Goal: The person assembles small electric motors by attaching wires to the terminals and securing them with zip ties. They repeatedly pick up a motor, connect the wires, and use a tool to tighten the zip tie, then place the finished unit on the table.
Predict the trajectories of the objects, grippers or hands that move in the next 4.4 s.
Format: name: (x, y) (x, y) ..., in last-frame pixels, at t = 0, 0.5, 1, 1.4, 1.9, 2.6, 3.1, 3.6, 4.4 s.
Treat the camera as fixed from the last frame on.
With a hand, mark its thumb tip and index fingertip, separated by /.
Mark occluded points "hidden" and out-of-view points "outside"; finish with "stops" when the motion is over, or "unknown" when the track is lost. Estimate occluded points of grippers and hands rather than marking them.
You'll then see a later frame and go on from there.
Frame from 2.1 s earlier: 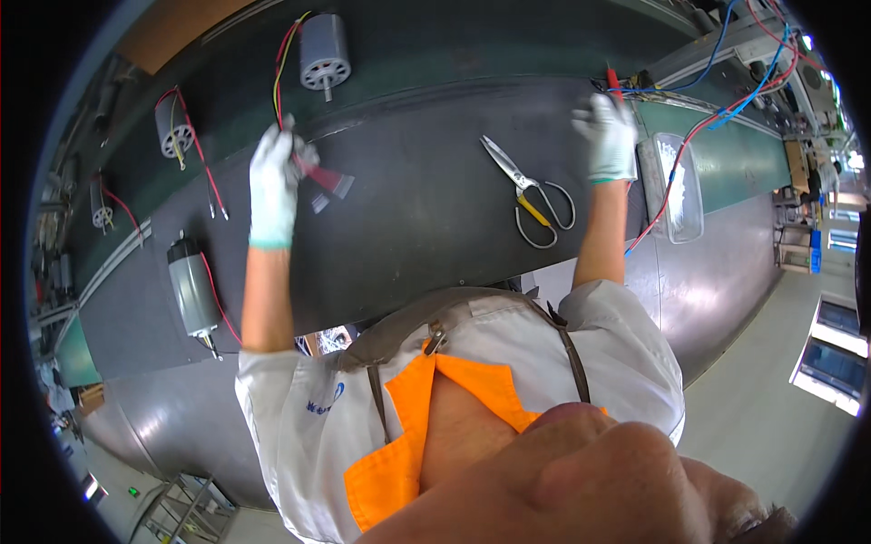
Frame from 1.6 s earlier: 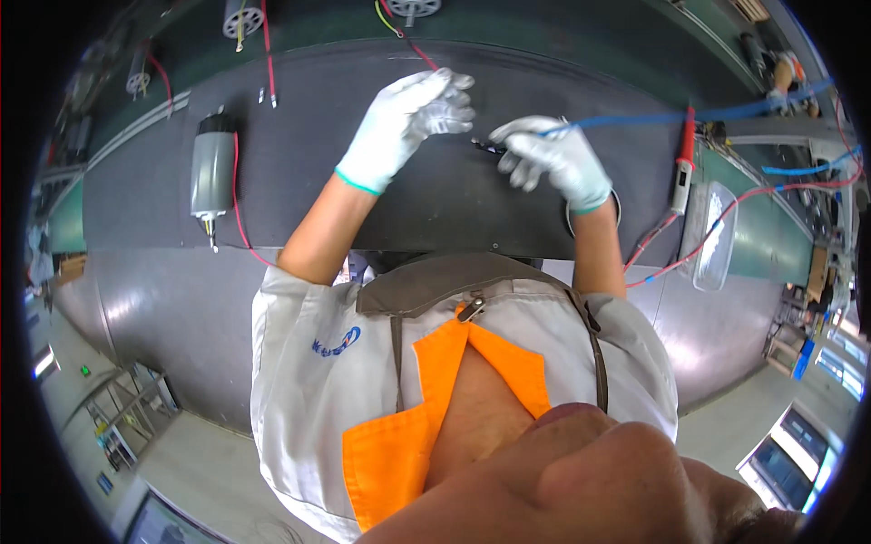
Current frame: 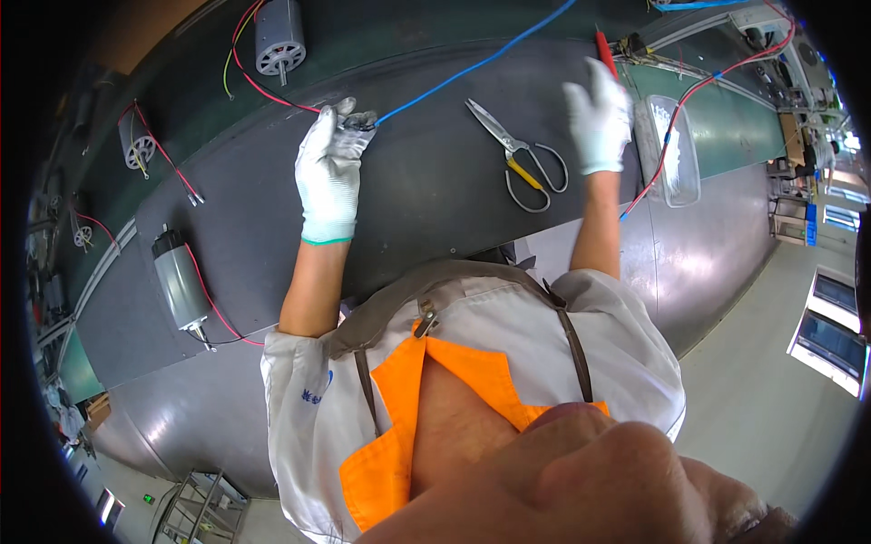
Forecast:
grey cylindrical motor with wires: (180, 282) (180, 282) (180, 282) (180, 282) (176, 268) (279, 253) (382, 210) (376, 210) (372, 218)
red and black motor lead wires: (265, 92) (260, 103) (258, 93) (275, 99) (214, 142) stops
blue test cable with clip: (463, 73) (480, 77) (511, 47) (499, 68) (623, 70) stops
red and grey test probe: (606, 57) (398, 59) (460, 52) (619, 106) stops
left hand: (326, 112)/(345, 100) (322, 116)/(344, 103) (323, 115)/(343, 104) (329, 112)/(351, 112) (201, 260)/(163, 269) (299, 257)/(238, 222) (364, 193)/(343, 171) (350, 188)/(335, 165) (363, 141)/(324, 194)
right hand: (569, 89)/(587, 67) (451, 72)/(444, 53) (500, 83)/(498, 64) (434, 135)/(408, 121) (415, 180)/(405, 163) (651, 158)/(646, 141) (664, 113)/(669, 114) (722, 152)/(726, 141) (395, 195)/(383, 173)

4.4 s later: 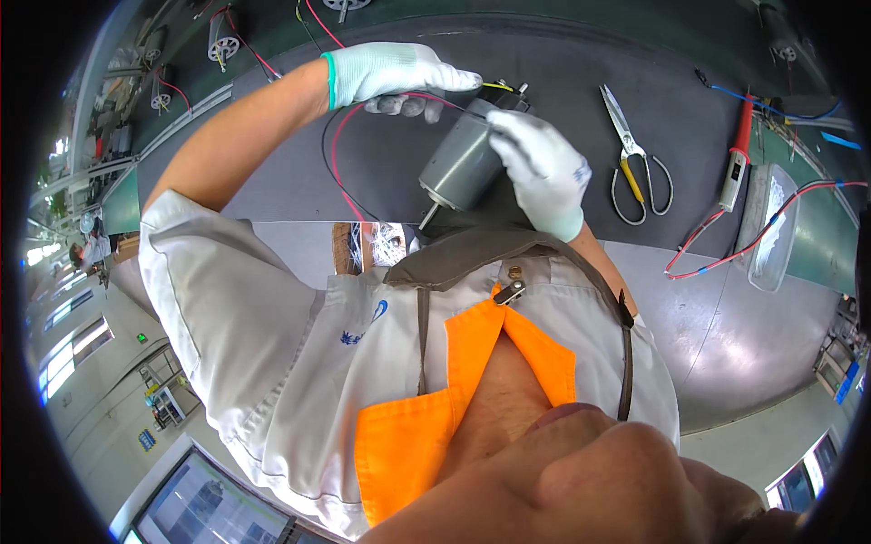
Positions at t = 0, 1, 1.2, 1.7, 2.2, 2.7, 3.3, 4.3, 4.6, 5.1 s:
grey cylindrical motor with wires: (470, 154) (488, 165) (487, 166) (494, 168) (504, 168) (507, 166) (494, 176) (505, 173) (507, 168) (497, 165)
scissors with yellow handle: (631, 151) (631, 151) (631, 151) (631, 151) (631, 151) (631, 151) (631, 151) (635, 200) (608, 159) (647, 145)
white zip tie: hidden (532, 95) (531, 95) (544, 95) (542, 109) (555, 92) (546, 132) (556, 86) (561, 84) (541, 121)
left hand: (484, 81)/(429, 118) (504, 103)/(509, 103) (508, 102)/(511, 103) (527, 103)/(532, 98) (510, 122)/(518, 93) (510, 120)/(514, 106) (515, 138)/(513, 126) (572, 64)/(572, 69) (590, 63)/(584, 53) (424, 152)/(429, 134)
right hand: (499, 143)/(494, 117) (551, 99)/(551, 70) (550, 99)/(550, 70) (541, 102)/(526, 87) (561, 97)/(553, 95) (583, 70)/(578, 69) (573, 102)/(558, 120) (638, 242)/(654, 197) (595, 193)/(602, 139) (633, 168)/(650, 129)

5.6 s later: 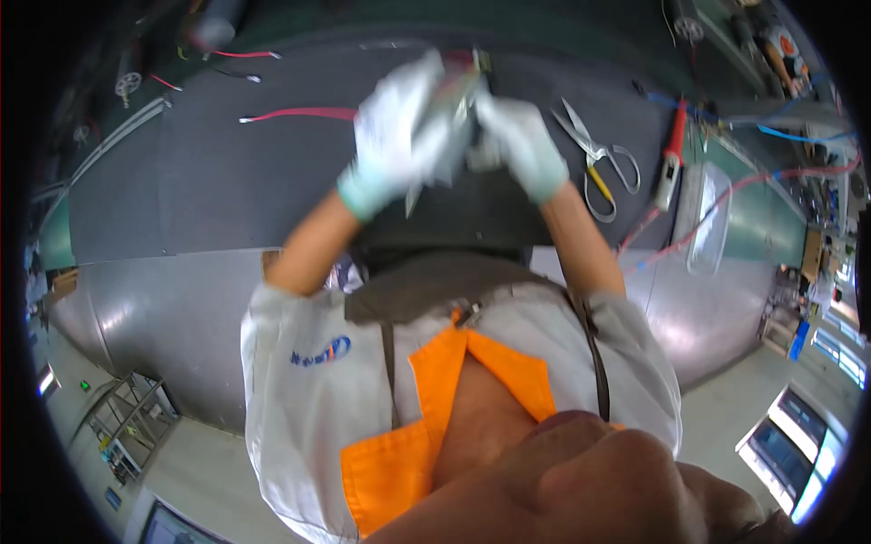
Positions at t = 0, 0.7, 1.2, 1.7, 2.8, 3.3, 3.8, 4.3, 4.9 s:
grey cylindrical motor with wires: (446, 122) outside stops
grey cylindrical motor with wires: (685, 20) (685, 20) (685, 20) (685, 20) (685, 20) (685, 20) (685, 20) (685, 20) outside
blue test cable with clip: hidden (671, 102) (653, 187) (643, 161) (596, 123) (602, 121) (609, 105) (684, 104) (684, 104)
red and grey test probe: (672, 155) (672, 155) (672, 155) (672, 155) (583, 62) (485, 44) (672, 160) stops
left hand: (444, 116)/(431, 61) (450, 87)/(478, 96) (488, 71)/(506, 80) (484, 69)/(504, 75) (423, 62)/(450, 57) (427, 63)/(453, 57) (455, 62)/(479, 78) (441, 127)/(449, 97) (601, 145)/(613, 128)
right hand: (484, 106)/(470, 119) (610, 103)/(598, 101) (541, 140)/(532, 89) (528, 118)/(519, 73) (606, 103)/(610, 80) (525, 70)/(528, 47) (576, 137)/(586, 107) (624, 77)/(627, 65) (626, 7)/outside

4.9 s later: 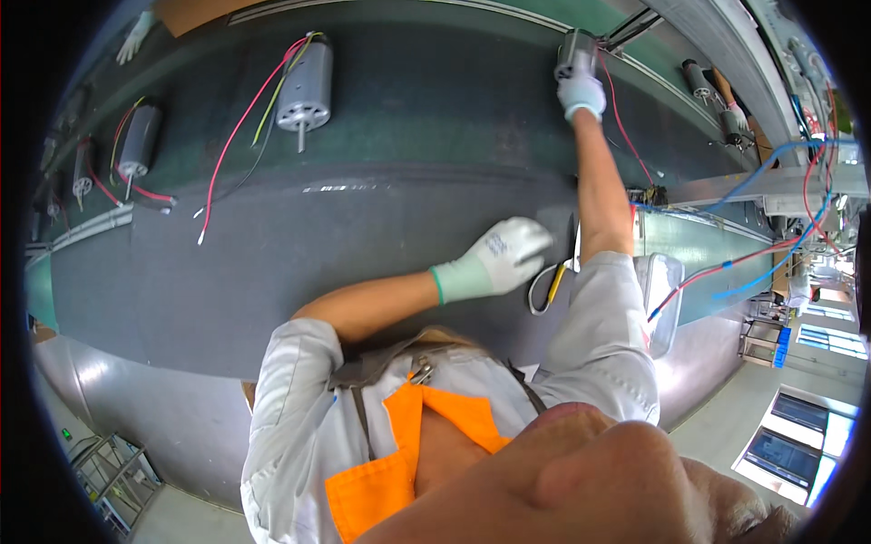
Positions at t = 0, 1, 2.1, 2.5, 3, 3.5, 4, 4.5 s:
grey cylindrical motor with wires: (577, 57) (290, 415) (337, 347) (350, 362) (345, 356) (330, 377) (296, 409) (307, 402)
white zip tie: hidden hidden hidden hidden (580, 309) (508, 299) (426, 290) (349, 280)
left hand: (538, 264)/(552, 243) (287, 287)/(304, 286) (302, 272)/(292, 302) (314, 285)/(295, 314) (309, 290)/(289, 326) (308, 294)/(290, 327) (303, 287)/(295, 335) (325, 279)/(327, 269)
right hand: (575, 85)/(586, 59) (350, 327)/(363, 315) (661, 265)/(666, 259) (694, 284)/(698, 274) (629, 269)/(626, 248) (532, 254)/(528, 229) (354, 343)/(330, 341) (359, 271)/(347, 240)

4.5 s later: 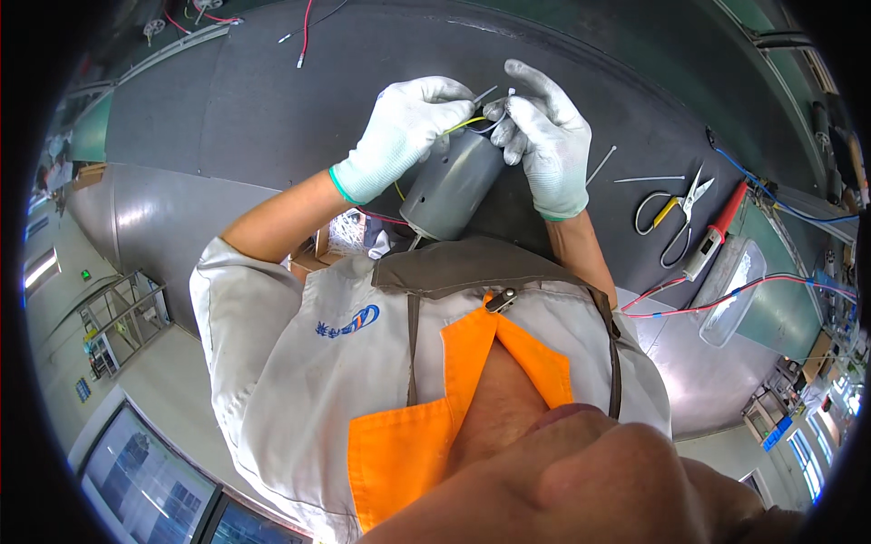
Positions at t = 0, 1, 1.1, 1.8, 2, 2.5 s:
grey cylindrical motor with wires: (455, 182) (480, 187) (480, 187) (478, 203) (476, 201) (480, 194)
scissors with yellow handle: (683, 205) (683, 205) (683, 205) (683, 205) (683, 205) (628, 261)
white zip tie: (495, 114) (533, 111) (533, 109) (554, 156) (543, 134) (577, 101)
left hand: (470, 104)/(469, 102) (493, 129)/(495, 104) (495, 129)/(496, 106) (502, 167)/(520, 153) (503, 162)/(514, 141) (571, 123)/(568, 133)
right hand: (515, 105)/(508, 76) (565, 90)/(556, 86) (562, 86)/(554, 82) (576, 109)/(552, 112) (582, 78)/(560, 76) (604, 294)/(638, 267)

